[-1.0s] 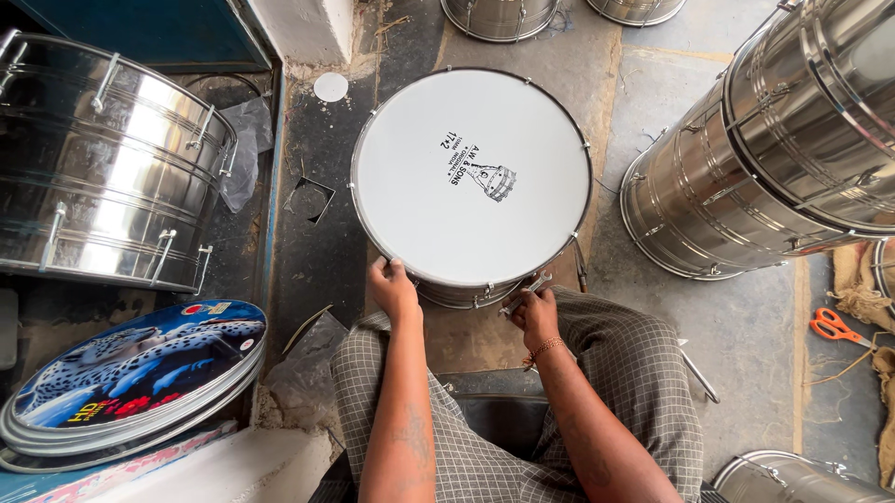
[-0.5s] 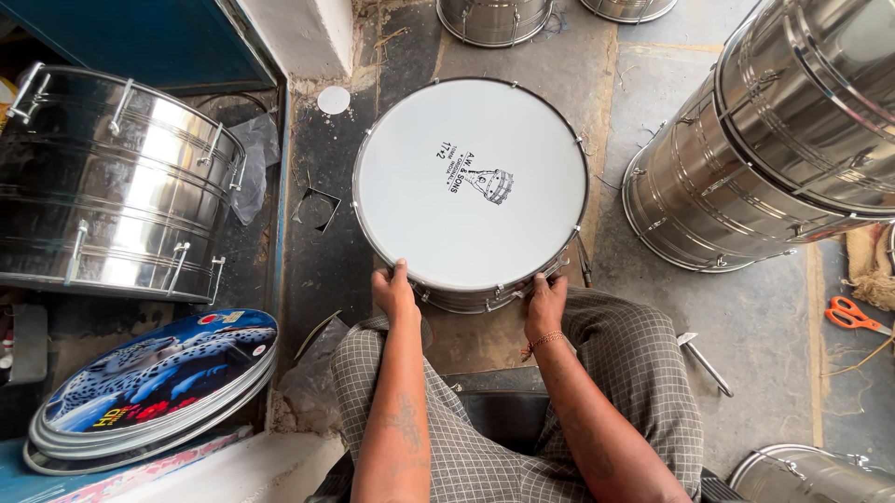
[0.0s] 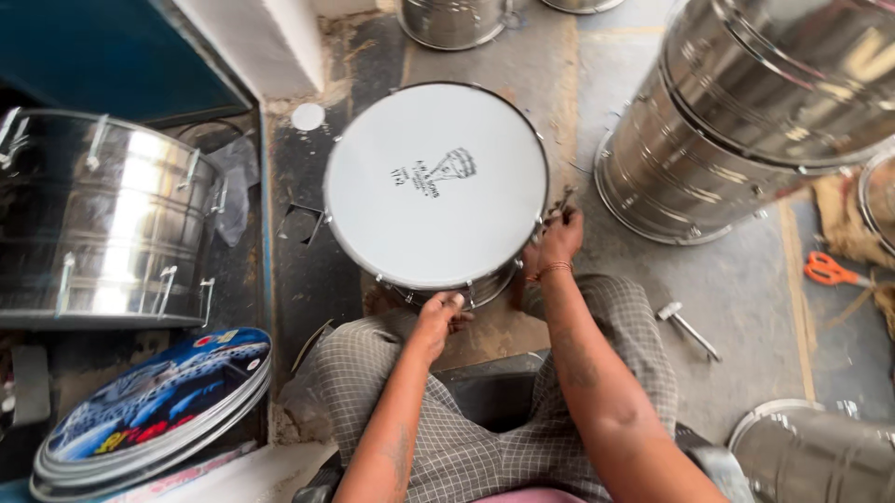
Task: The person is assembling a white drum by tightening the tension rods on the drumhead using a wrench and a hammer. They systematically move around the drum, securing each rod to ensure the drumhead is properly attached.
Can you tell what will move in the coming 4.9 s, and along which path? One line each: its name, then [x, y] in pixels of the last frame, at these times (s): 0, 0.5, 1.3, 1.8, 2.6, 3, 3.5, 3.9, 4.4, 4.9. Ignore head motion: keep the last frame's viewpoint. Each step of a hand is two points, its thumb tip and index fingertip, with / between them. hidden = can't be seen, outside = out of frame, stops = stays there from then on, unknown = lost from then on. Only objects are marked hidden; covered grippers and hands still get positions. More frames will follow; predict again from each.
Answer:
steel drum with white printed head: [436, 189] [432, 172] stops
small metal wrench: [562, 204] [495, 288] [489, 290] [485, 292] [481, 289] [481, 293] [477, 289] [481, 299] [487, 289] [468, 299]
left hand: [461, 298]/[463, 295] [480, 285]/[465, 269] stops
right hand: [559, 213]/[562, 208] [502, 298]/[497, 290] [418, 334]/[417, 336] [483, 291]/[484, 297] [466, 289]/[475, 284] [470, 290]/[478, 282] [467, 290]/[480, 287] [480, 304]/[482, 300] [489, 298]/[484, 288] [459, 304]/[463, 298]

